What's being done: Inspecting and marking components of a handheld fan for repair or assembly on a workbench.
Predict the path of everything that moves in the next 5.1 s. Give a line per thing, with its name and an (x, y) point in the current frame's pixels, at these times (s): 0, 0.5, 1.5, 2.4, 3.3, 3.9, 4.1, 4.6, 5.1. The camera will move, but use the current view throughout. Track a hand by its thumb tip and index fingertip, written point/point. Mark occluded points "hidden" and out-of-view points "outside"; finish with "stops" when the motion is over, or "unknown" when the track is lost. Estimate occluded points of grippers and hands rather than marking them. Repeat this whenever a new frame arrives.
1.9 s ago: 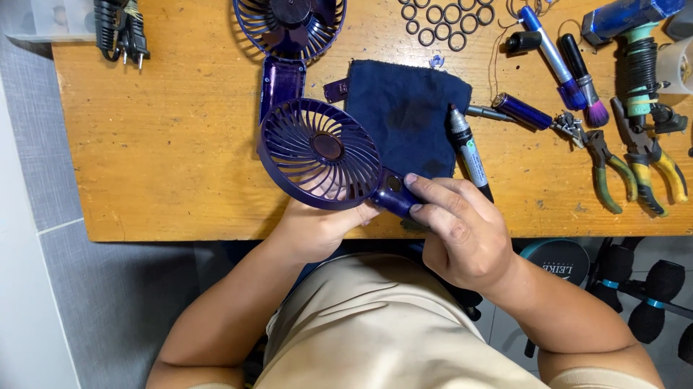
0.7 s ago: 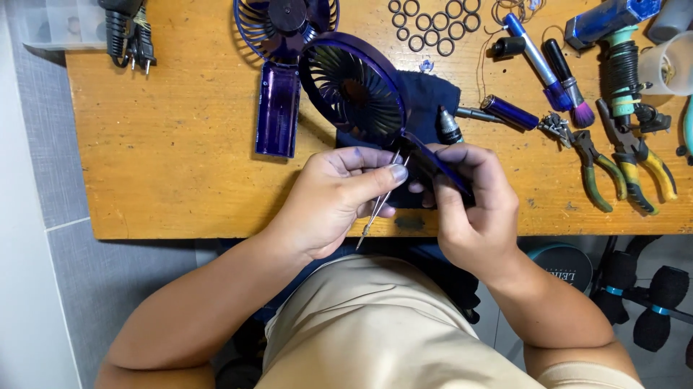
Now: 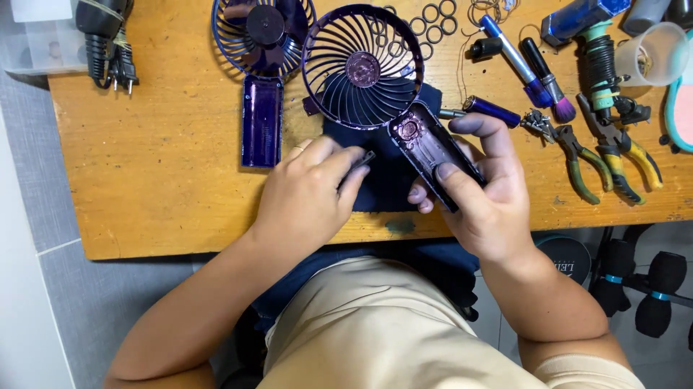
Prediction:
purple fan housing half with spiral grille: (384, 99) (388, 109) (388, 117) (412, 74) (370, 12) (394, 40) (393, 40) (410, 40) (411, 37)
black and silver marker: (420, 145) (420, 145) hidden hidden (507, 32) (478, 71) (470, 70) (467, 59) (468, 56)
left hand: (364, 170)/(361, 152) (371, 196)/(370, 164) (379, 168)/(372, 188) (406, 159)/(418, 152) (345, 79)/(389, 84) (358, 106)/(395, 119) (359, 107)/(395, 114) (362, 99)/(395, 125) (362, 91)/(382, 134)
right hand: (443, 164)/(457, 133) (424, 202)/(444, 178) (410, 160)/(425, 172) (430, 124)/(439, 106) (480, 89)/(457, 77) (438, 123)/(453, 84) (430, 116)/(445, 86) (423, 109)/(435, 80) (423, 107)/(429, 81)

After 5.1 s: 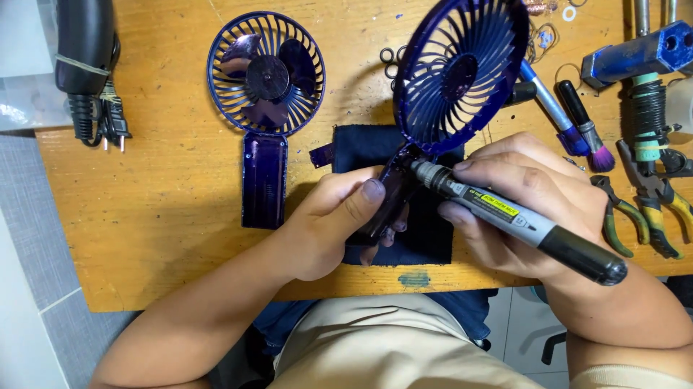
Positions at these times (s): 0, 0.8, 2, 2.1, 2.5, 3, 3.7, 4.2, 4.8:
purple fan housing half with spiral grille: (435, 119) (404, 107) (412, 109) (413, 110) (416, 114) (417, 121) (422, 111) (428, 118) (432, 118)
black and silver marker: (515, 220) (497, 225) (508, 218) (509, 222) (516, 221) (518, 242) (522, 233) (518, 244) (520, 245)
left hand: (377, 186)/(398, 216) (389, 207)/(420, 174) (390, 204)/(418, 205) (392, 206)/(417, 210) (394, 212)/(424, 211) (388, 218)/(413, 228) (384, 211)/(406, 229) (388, 214)/(409, 228) (387, 217)/(410, 229)
right hand: (447, 208)/(455, 173) (440, 223)/(449, 186) (450, 212)/(457, 187) (449, 220)/(456, 189) (455, 225)/(456, 187) (456, 237)/(464, 193) (453, 222)/(463, 187) (456, 236)/(468, 191) (461, 236)/(471, 189)

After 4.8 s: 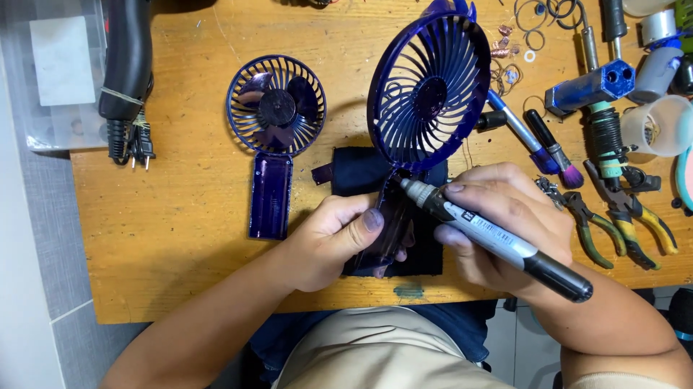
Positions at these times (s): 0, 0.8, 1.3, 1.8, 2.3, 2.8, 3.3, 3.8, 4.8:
purple fan housing half with spiral grille: (415, 136) (415, 132) (417, 131) (412, 128) (400, 121) (401, 120) (400, 123) (403, 126) (402, 129)
black and silver marker: (491, 237) (483, 239) (479, 244) (483, 242) (484, 236) (488, 229) (484, 226) (481, 234) (485, 233)
left hand: (380, 218)/(401, 234) (376, 206)/(392, 235) (375, 203)/(396, 235) (375, 204)/(394, 232) (374, 205)/(401, 228) (372, 202)/(404, 228) (374, 204)/(401, 228) (381, 210)/(396, 234) (380, 212)/(395, 235)
right hand: (441, 231)/(448, 192) (429, 233)/(437, 198) (428, 234)/(434, 200) (433, 233)/(442, 199) (434, 223)/(441, 194) (435, 218)/(447, 183) (434, 215)/(442, 180) (429, 221)/(446, 188) (432, 222)/(442, 188)

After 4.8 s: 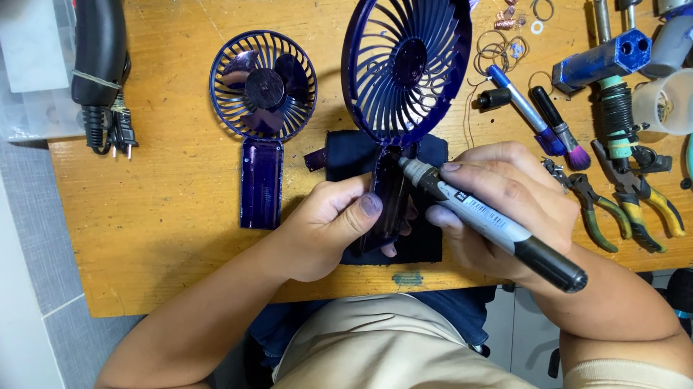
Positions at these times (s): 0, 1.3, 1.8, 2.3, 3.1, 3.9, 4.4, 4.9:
purple fan housing half with spiral grille: (401, 110) (407, 125) (371, 160) (369, 164) (372, 173) stops
metal tweezers: hidden hidden hidden hidden (339, 222) (336, 228) (334, 232) (309, 263)
black and silver marker: hidden outside (556, 367) (473, 251) (564, 193) (597, 101) hidden hidden
black marker cap: (494, 98) (494, 98) (494, 98) (494, 98) (494, 98) (424, 129) (381, 148) (393, 167)
left hand: (378, 201)/(395, 225) (401, 225)/(392, 192) (374, 234)/(399, 209) (365, 226)/(382, 217) (329, 241)/(321, 238) (389, 168)/(386, 161) (369, 159)/(391, 134) (386, 176)/(407, 155)
right hand: (433, 211)/(444, 174) (648, 113)/(669, 74) (486, 135)/(491, 103) (469, 174)/(447, 140) (532, 112)/(546, 81) (543, 135)/(514, 82) (503, 234)/(514, 146) (485, 218)/(432, 167)

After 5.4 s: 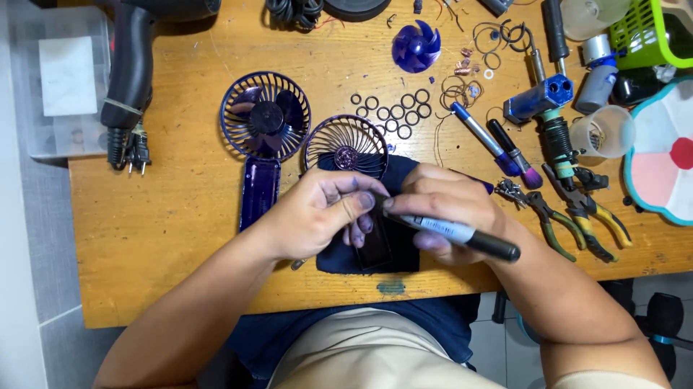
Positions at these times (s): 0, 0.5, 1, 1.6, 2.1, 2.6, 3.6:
metal tweezers: (302, 259) (325, 239) (328, 232) (320, 238) (318, 239) (316, 239) hidden
black and silver marker: (453, 230) (476, 179) (471, 220) stops
black marker cap: (381, 206) (476, 118) (500, 117) stops
dark blue cloth: (390, 236) (390, 236) (390, 236) (420, 244) (449, 161) (320, 67) (335, 78)
left hand: (372, 199)/(389, 197) (336, 255)/(316, 227) (323, 256)/(317, 242) (317, 253)/(310, 243) (317, 251)/(310, 241) (317, 249)/(309, 239) (315, 189)/(307, 178)
right hand: (417, 242)/(388, 212) (516, 183)/(468, 133) (415, 237)/(407, 217) (464, 225)/(452, 215) (552, 131)/(544, 115) (358, 70)/(356, 60) (400, 161)/(400, 126)

